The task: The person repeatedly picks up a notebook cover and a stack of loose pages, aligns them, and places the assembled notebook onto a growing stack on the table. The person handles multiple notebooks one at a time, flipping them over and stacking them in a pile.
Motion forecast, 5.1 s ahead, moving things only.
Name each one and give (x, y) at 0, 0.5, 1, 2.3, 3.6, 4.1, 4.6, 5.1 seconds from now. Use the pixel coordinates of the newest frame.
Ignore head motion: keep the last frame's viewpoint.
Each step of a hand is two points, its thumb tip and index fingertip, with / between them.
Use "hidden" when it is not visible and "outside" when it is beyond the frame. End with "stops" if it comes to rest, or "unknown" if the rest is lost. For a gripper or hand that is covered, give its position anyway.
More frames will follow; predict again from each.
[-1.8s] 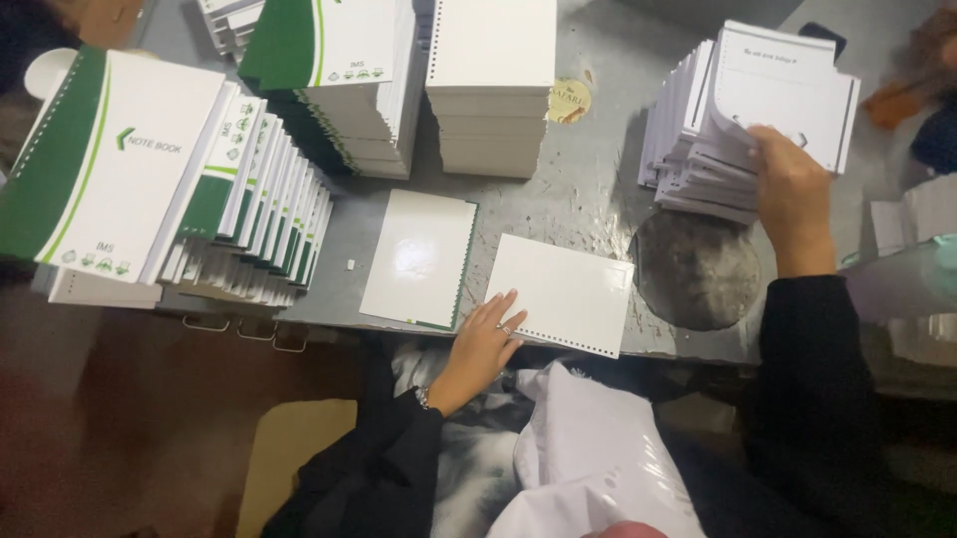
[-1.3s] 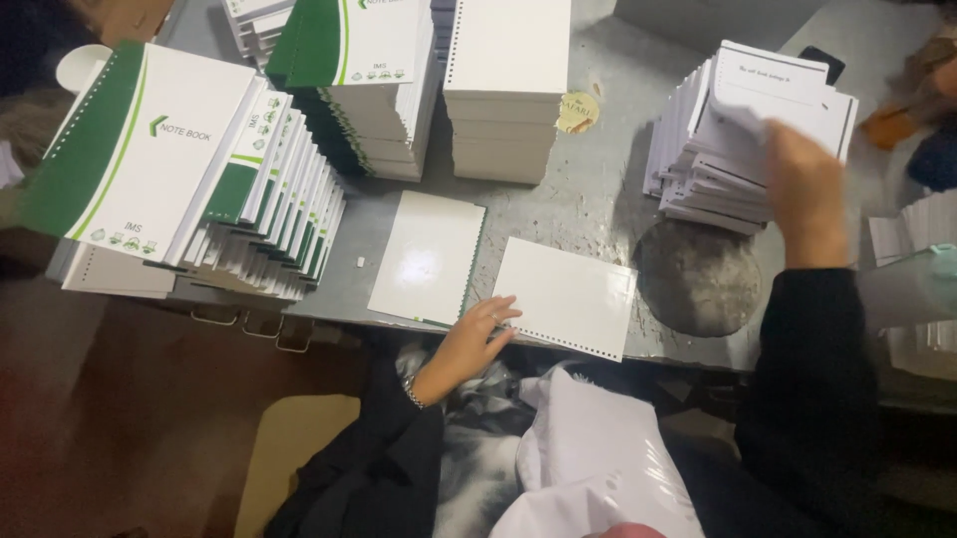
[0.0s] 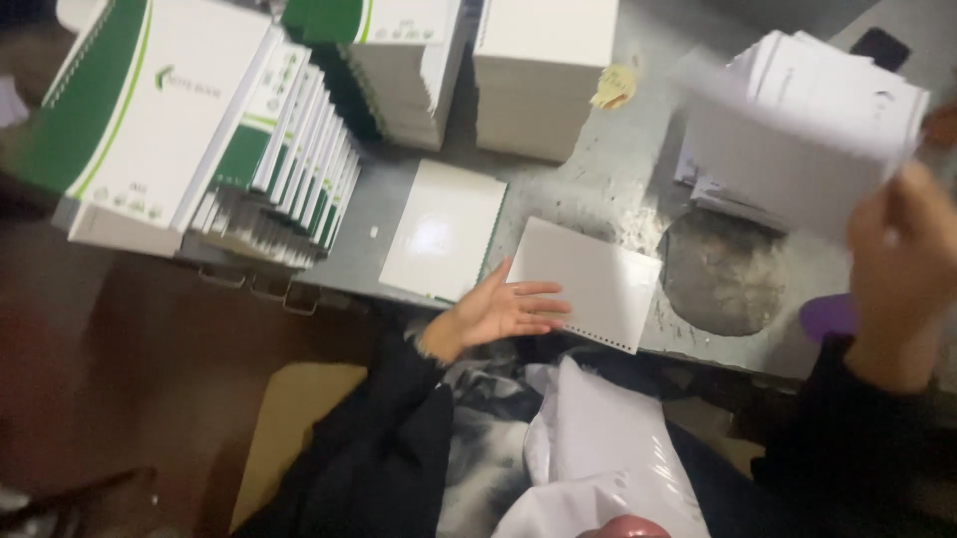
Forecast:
stack of loose printed pages: (785, 152) (582, 338) (608, 273) (602, 304) (586, 287) (588, 286) (601, 296) (597, 298)
left hand: (509, 259)/(561, 290) (522, 305)/(542, 297) (528, 257)/(531, 231) (533, 276)/(546, 251) (538, 269)/(537, 256) (536, 271)/(535, 255) (530, 269)/(546, 254) (540, 278)/(550, 254)
right hand: (888, 205)/(872, 207) (638, 399)/(615, 377) (655, 312)/(665, 291) (650, 333)/(648, 323) (627, 318)/(636, 300) (626, 320)/(635, 299) (654, 324)/(659, 306) (646, 325)/(649, 301)

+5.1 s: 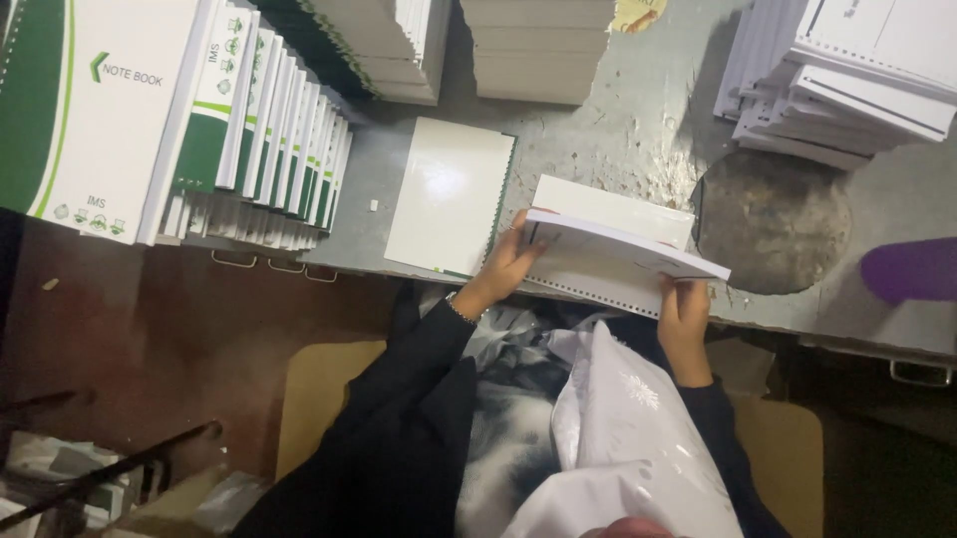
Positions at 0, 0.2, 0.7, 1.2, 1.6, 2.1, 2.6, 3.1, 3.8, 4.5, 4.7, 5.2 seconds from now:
left hand: (552, 240)/(561, 212) (538, 232)/(552, 200) (538, 236)/(552, 208) (538, 235)/(547, 198) (542, 240)/(542, 199) (537, 244)/(541, 205) (533, 237)/(541, 224) (530, 239)/(545, 227) (542, 240)/(549, 228) (542, 238)/(551, 216) (539, 237)/(552, 224) (533, 242)/(546, 222)
right hand: (674, 279)/(678, 253) (673, 275)/(676, 255) (664, 269)/(667, 250) (658, 276)/(682, 241) (655, 274)/(680, 244) (655, 275)/(681, 239) (673, 274)/(691, 241) (673, 273)/(680, 247) (679, 278)/(676, 252) (681, 288)/(705, 238) (683, 282)/(682, 251) (671, 279)/(681, 256)

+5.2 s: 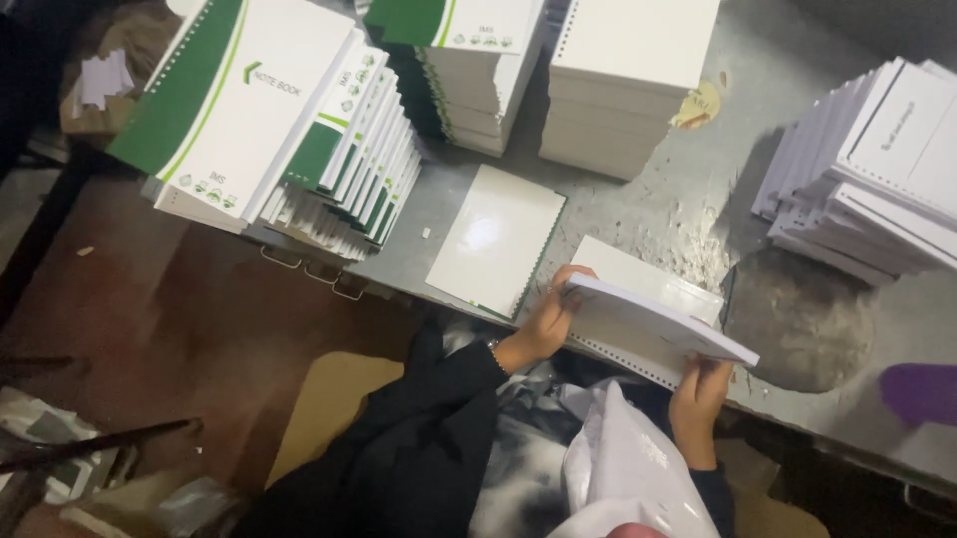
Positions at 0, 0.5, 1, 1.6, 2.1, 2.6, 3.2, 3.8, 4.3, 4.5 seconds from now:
stack of loose printed pages: (648, 327) (667, 304) (648, 312) stops
left hand: (577, 293)/(591, 278) (587, 288)/(581, 273) (579, 299)/(574, 272) stops

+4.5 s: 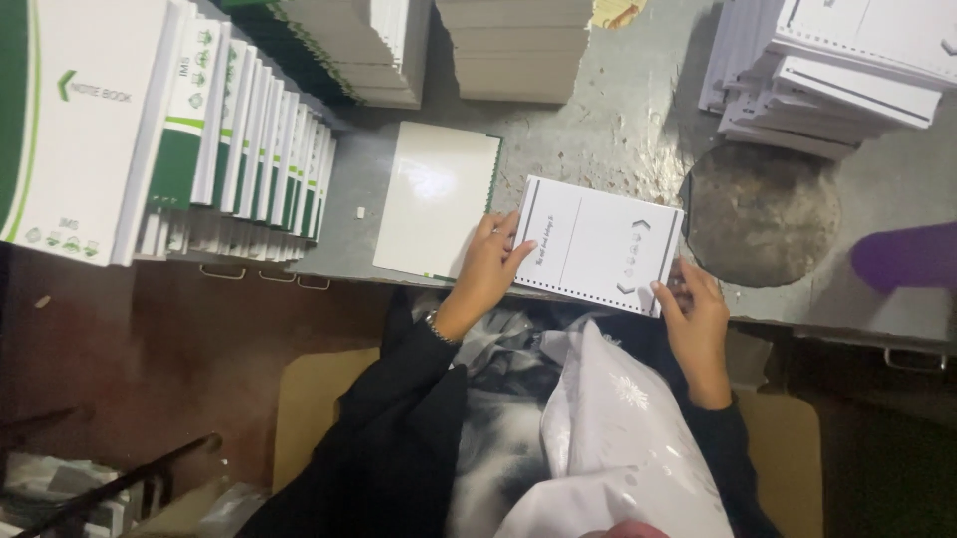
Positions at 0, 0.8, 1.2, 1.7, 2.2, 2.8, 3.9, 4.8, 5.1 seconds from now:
green and white notebook front cover: (437, 202) (437, 202) (437, 202) (437, 202) (437, 202) (437, 202) (435, 214) (406, 231) (445, 190)
left hand: (533, 245)/(515, 215) (517, 288)/(507, 250) (511, 287)/(508, 251) (508, 284)/(507, 248) (514, 290)/(510, 252) (509, 291)/(501, 265) (444, 298)/(431, 234) (377, 280)/(407, 258) (372, 265)/(379, 250)
right hand: (657, 284)/(682, 261) (642, 316)/(666, 290) (643, 318)/(665, 292) (643, 320)/(665, 294) (646, 321)/(668, 297) (650, 311)/(663, 288) (681, 309)/(658, 282) (658, 287)/(638, 272) (570, 309)/(561, 263)

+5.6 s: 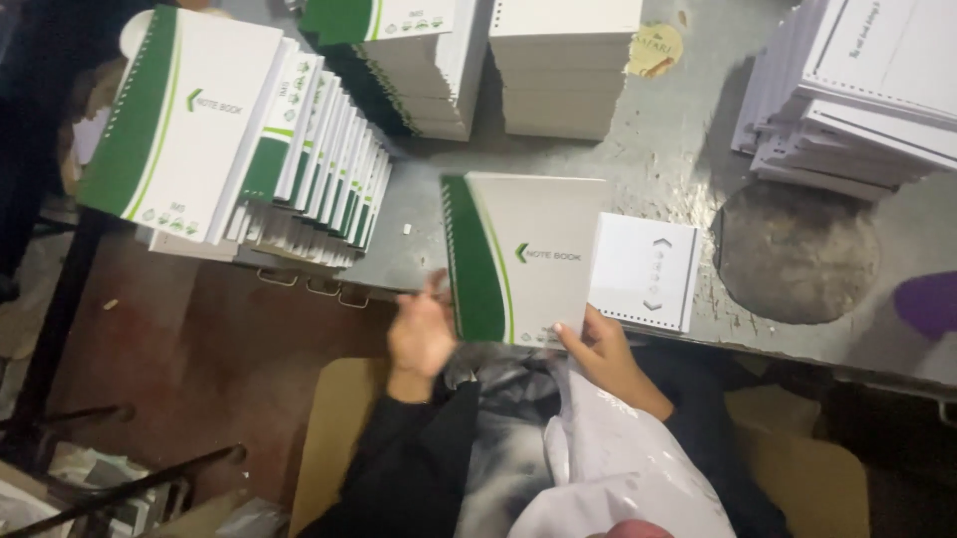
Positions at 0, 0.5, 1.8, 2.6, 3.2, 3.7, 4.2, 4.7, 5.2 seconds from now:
green and white notebook front cover: (523, 260) (547, 304) (619, 265) (614, 264) stops
left hand: (398, 294)/(443, 263) (464, 272)/(471, 260) (553, 269)/(536, 246) (550, 264)/(533, 242) (547, 266)/(534, 245) (546, 266)/(534, 247) (548, 267)/(534, 249) (547, 266)/(535, 248) (521, 275)/(498, 251)
right hand: (553, 324)/(552, 309) (611, 334)/(598, 307) (683, 297)/(703, 277) (677, 297)/(695, 277) (676, 298)/(694, 279) (675, 297)/(693, 279) (676, 297)/(694, 277) (676, 297)/(692, 278) (710, 319)/(721, 296)

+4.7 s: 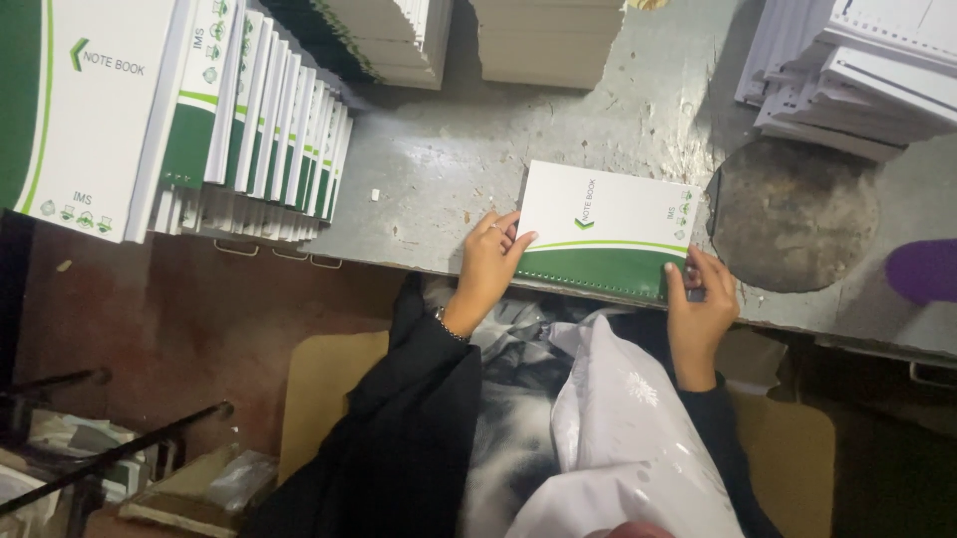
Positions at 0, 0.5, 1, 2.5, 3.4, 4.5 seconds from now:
green and white notebook front cover: (607, 232) (603, 233) (593, 267) (587, 286) (600, 243) (600, 250)
left hand: (534, 236)/(520, 216) (506, 250)/(480, 220) (489, 282)/(476, 257) (520, 299)/(518, 289) (512, 242)/(508, 226) (517, 242)/(516, 234)
right hand: (670, 268)/(689, 247) (705, 292)/(718, 267) (690, 321)/(704, 300) (665, 327)/(673, 317) (668, 257)/(670, 249) (670, 263)/(670, 258)

